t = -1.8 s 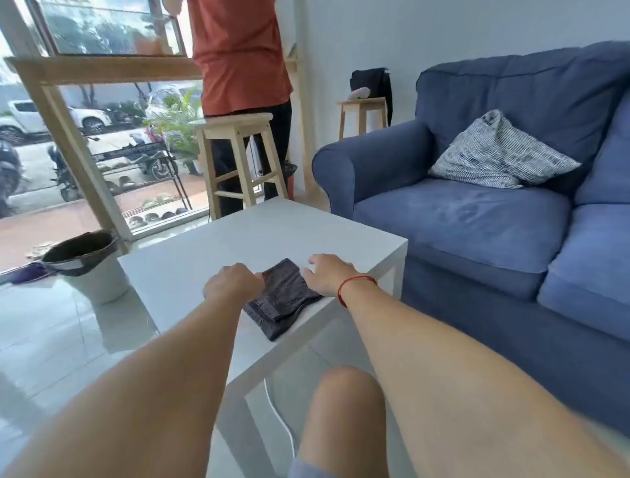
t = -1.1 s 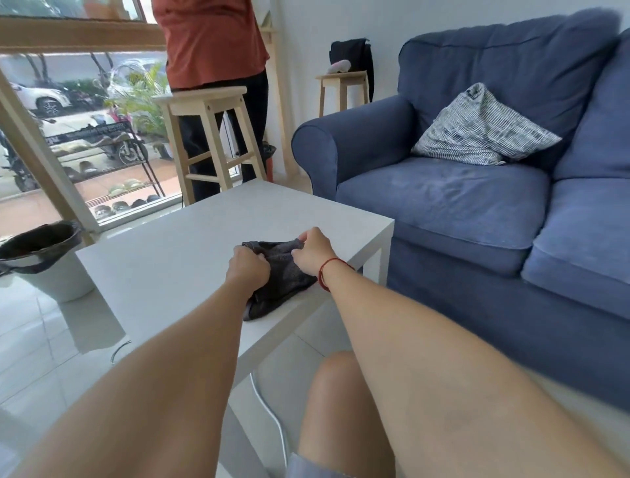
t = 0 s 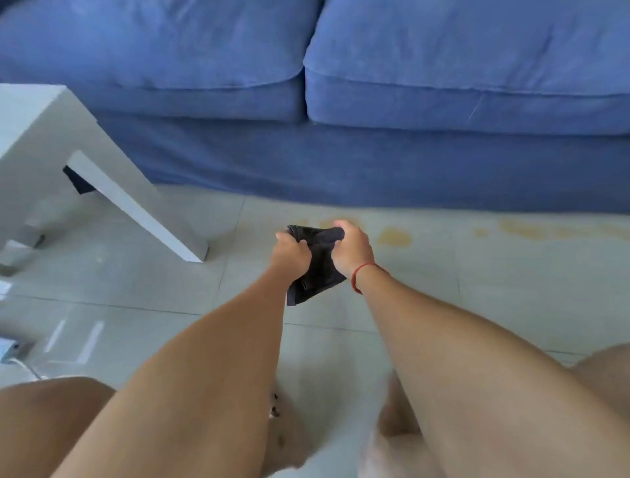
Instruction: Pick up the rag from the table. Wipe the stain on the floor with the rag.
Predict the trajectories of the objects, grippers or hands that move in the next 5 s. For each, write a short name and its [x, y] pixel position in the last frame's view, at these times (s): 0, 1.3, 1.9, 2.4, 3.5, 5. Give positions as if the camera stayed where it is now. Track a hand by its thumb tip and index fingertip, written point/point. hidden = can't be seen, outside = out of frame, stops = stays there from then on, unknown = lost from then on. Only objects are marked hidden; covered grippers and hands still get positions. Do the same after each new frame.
dark gray rag: [316, 264] [313, 278] [324, 267] [331, 282] [308, 269] [285, 243]
left hand: [300, 241]/[288, 241] [266, 262]/[251, 247] [266, 262]/[252, 248] [258, 257]/[248, 246] [249, 257]/[237, 244] [231, 264]/[223, 250]
right hand: [342, 244]/[335, 223] [289, 271]/[293, 255] [303, 257]/[310, 241] [310, 278]/[308, 263] [286, 270]/[282, 254] [260, 242]/[261, 229]

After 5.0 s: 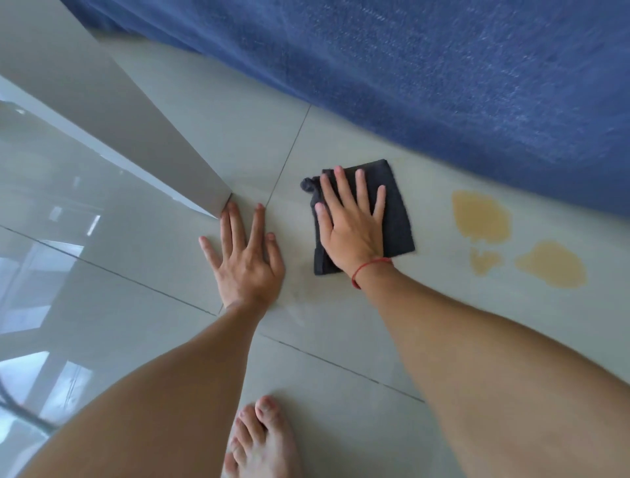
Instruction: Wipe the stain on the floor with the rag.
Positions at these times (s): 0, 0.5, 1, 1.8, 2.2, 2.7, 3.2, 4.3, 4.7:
dark gray rag: [361, 218] [400, 236] [349, 253] [359, 219] [443, 267] [401, 209] [494, 277] [486, 229] [438, 228]
left hand: [265, 235]/[255, 204] [265, 235]/[254, 203] [263, 235]/[253, 204] [265, 234]/[254, 204] [334, 213]/[321, 181] [330, 216]/[320, 182] [395, 218]/[388, 179] [379, 210]/[368, 178] [377, 209]/[370, 176]
right hand: [320, 207]/[325, 181] [369, 218]/[377, 191] [311, 250]/[310, 222] [317, 212]/[320, 188] [414, 255]/[413, 226] [362, 194]/[367, 168] [469, 256]/[473, 231] [463, 198]/[476, 177] [397, 216]/[396, 190]

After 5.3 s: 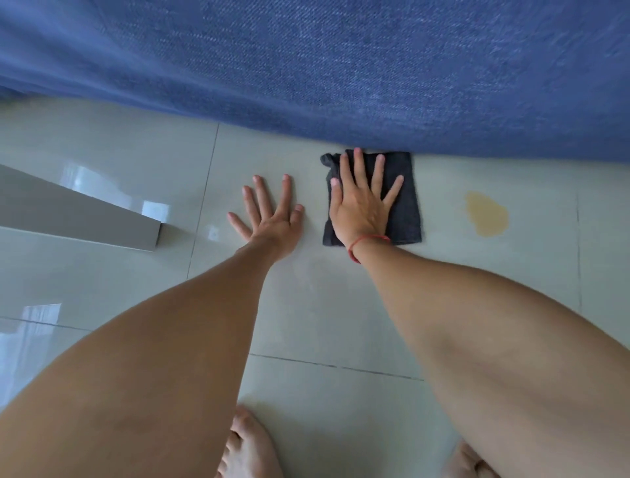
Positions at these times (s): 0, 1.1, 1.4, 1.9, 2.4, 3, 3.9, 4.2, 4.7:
dark gray rag: [372, 198] [439, 228] [492, 242] [451, 226] [484, 209] [488, 237] [397, 236] [412, 208] [309, 243]
left hand: [298, 204]/[287, 175] [375, 194]/[358, 166] [370, 195]/[355, 170] [369, 196]/[354, 174] [369, 196]/[355, 172] [323, 206]/[296, 177] [249, 223]/[228, 198] [248, 226]/[228, 200] [229, 238]/[218, 206]
right hand: [335, 182]/[344, 157] [413, 216]/[418, 194] [471, 222]/[485, 204] [424, 218]/[431, 195] [461, 187]/[481, 170] [467, 221]/[477, 198] [374, 233]/[372, 209] [380, 192]/[391, 166] [278, 254]/[272, 231]

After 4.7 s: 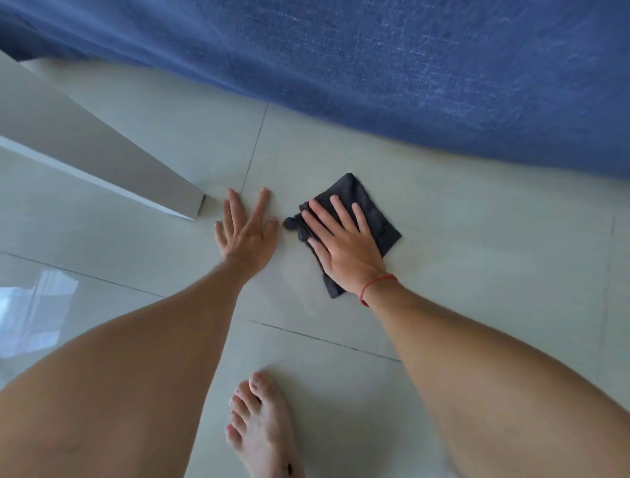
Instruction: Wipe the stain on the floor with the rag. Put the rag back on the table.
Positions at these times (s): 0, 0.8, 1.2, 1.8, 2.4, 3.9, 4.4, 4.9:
dark gray rag: [345, 233] [307, 223] [424, 228] [392, 189] [500, 212] [400, 248] [374, 331] hidden
left hand: [269, 218]/[261, 187] [251, 227]/[240, 198] [308, 199]/[296, 169] [316, 200]/[298, 169] [354, 212]/[336, 178] [393, 243]/[365, 228] [366, 319]/[357, 309] unknown
right hand: [315, 240]/[310, 216] [271, 228]/[271, 205] [394, 217]/[398, 192] [361, 181]/[360, 157] [480, 187]/[495, 169] [414, 237]/[431, 246] [394, 314]/[400, 308] unknown

